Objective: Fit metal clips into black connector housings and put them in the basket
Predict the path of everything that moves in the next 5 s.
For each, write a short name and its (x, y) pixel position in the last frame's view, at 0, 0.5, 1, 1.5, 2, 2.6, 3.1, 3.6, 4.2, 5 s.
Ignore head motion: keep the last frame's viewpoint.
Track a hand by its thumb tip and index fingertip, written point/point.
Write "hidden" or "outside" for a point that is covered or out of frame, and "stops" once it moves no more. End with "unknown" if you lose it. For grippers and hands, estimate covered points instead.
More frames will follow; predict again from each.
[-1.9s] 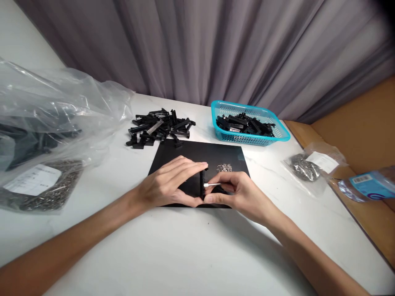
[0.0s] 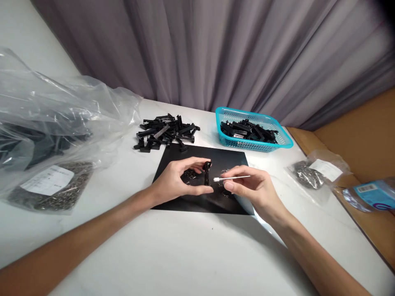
black connector housing: (207, 174) (206, 174) (205, 178) (206, 183) (206, 182) (202, 164) (201, 164) (206, 174) (211, 181) (212, 180)
white cotton swab: (231, 178) (231, 178) (228, 183) (226, 188) (232, 181) (234, 172) (237, 188) (234, 178) stops
left hand: (210, 192)/(210, 163) (211, 190)/(212, 163) (209, 195)/(211, 169) (211, 200)/(210, 173) (212, 199)/(211, 173) (210, 178)/(205, 155) (210, 177)/(203, 154) (210, 192)/(208, 161) (213, 197)/(214, 165) (216, 199)/(214, 168)
right hand: (224, 185)/(225, 179) (226, 176)/(228, 183) (222, 184)/(224, 188) (221, 189)/(221, 191) (226, 183)/(229, 186) (233, 174)/(224, 178) (229, 191)/(224, 191) (226, 179)/(226, 177) (221, 173)/(220, 176) (225, 169)/(223, 167)

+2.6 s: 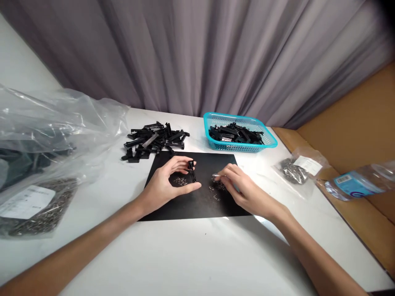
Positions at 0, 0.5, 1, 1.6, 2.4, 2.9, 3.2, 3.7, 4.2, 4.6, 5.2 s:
black connector housing: (192, 172) (191, 171) (197, 181) (202, 187) stops
white cotton swab: (223, 177) (228, 192) (224, 182) (222, 181) (224, 180) (220, 185) (220, 186) (216, 193) (212, 202) stops
left hand: (201, 185)/(194, 162) (201, 184)/(193, 162) (202, 198)/(198, 168) (205, 203)/(205, 172) (208, 206)/(204, 174) (209, 207)/(206, 178) (209, 207)/(206, 178) (208, 206)/(205, 176) (208, 208)/(205, 180) (205, 206)/(204, 177) (204, 205)/(202, 174)
right hand: (222, 179)/(215, 184) (221, 195)/(216, 196) (217, 184)/(217, 182) (212, 178)/(211, 181) (215, 174)/(213, 172) (209, 175)/(207, 178) (208, 175)/(206, 178) (209, 176)/(206, 178) (211, 183)/(202, 179) (211, 186)/(199, 176) (210, 183)/(201, 176)

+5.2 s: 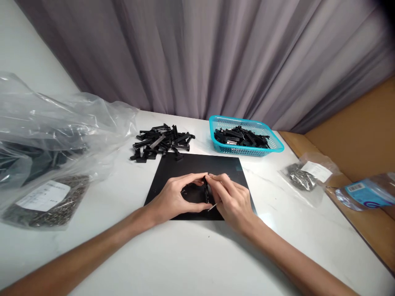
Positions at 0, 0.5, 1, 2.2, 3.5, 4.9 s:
white cotton swab: (214, 206) (237, 169) (223, 178) (223, 179) (231, 174) (224, 181)
left hand: (208, 206)/(207, 176) (211, 208)/(208, 176) (210, 212)/(210, 181) (211, 211)/(210, 182) (212, 211)/(211, 181) (212, 214)/(211, 185)
right hand: (215, 185)/(206, 178) (238, 165)/(223, 171) (222, 175)/(217, 178) (222, 174)/(214, 180) (226, 171)/(219, 177) (218, 178)/(211, 185)

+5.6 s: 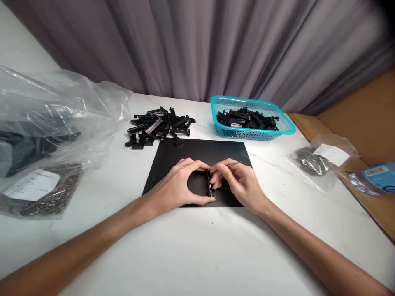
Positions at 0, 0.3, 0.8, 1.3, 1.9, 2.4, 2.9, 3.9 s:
black connector housing: (209, 183) (210, 184) (208, 182) (207, 182) (206, 181) (206, 181) (206, 180) (201, 161)
white cotton swab: (226, 167) (226, 167) (232, 166) (226, 174) (216, 172) (215, 175) (214, 177) (221, 170)
left hand: (213, 200)/(212, 172) (213, 199)/(211, 173) (212, 198)/(212, 169) (210, 196)/(209, 169) (211, 196)/(207, 169) (210, 196)/(208, 171) (210, 194)/(209, 172) (210, 178)/(199, 144)
right hand: (219, 166)/(211, 174) (219, 166)/(210, 174) (225, 164)/(219, 175) (222, 173)/(215, 175) (217, 175)/(209, 159) (215, 175)/(210, 169) (217, 175)/(211, 174) (221, 174)/(216, 171)

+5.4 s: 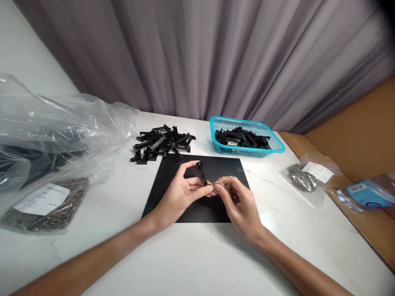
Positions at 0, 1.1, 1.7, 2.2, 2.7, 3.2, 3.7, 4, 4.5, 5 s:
black connector housing: (202, 174) (214, 195) (213, 199) (213, 198) (212, 196) (213, 200) (213, 204) (212, 206) (211, 202) (212, 202)
white cotton swab: (220, 184) (221, 182) (221, 185) (221, 184) (221, 183) (224, 183) (224, 186) (225, 189) (235, 181) (228, 184)
left hand: (211, 188)/(200, 164) (218, 212)/(215, 183) (217, 216)/(215, 185) (217, 212)/(214, 185) (216, 213)/(213, 184) (216, 216)/(216, 187) (216, 218)/(218, 190) (216, 220)/(219, 194) (213, 219)/(214, 190) (213, 218)/(212, 190)
right hand: (218, 186)/(216, 188) (217, 181)/(218, 180) (219, 186)/(217, 187) (220, 187)/(216, 185) (224, 187)/(217, 182) (217, 186)/(217, 186) (215, 190)/(221, 192) (215, 192)/(221, 194) (232, 174)/(232, 186) (224, 180)/(227, 184)

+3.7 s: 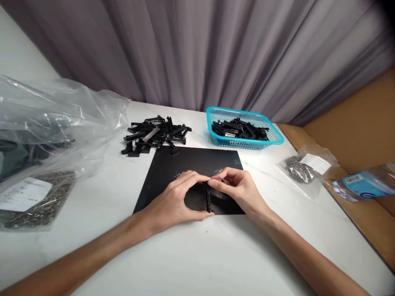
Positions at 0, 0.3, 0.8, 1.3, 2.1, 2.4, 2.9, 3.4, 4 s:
white cotton swab: (219, 179) (220, 182) (230, 174) (223, 176) (222, 182) (224, 176) (245, 144) (234, 142) (191, 206)
left hand: (210, 211)/(213, 183) (210, 213)/(214, 187) (208, 212)/(209, 183) (208, 212)/(208, 183) (210, 213)/(209, 184) (207, 209)/(206, 183) (178, 160)/(177, 152) (168, 157)/(174, 151) (170, 151)/(170, 151)
right hand: (210, 183)/(216, 185) (209, 185)/(217, 187) (228, 166)/(228, 179) (219, 173)/(222, 177) (218, 176)/(217, 182) (227, 172)/(221, 183) (238, 140)/(236, 138) (230, 140)/(224, 138) (187, 192)/(181, 195)

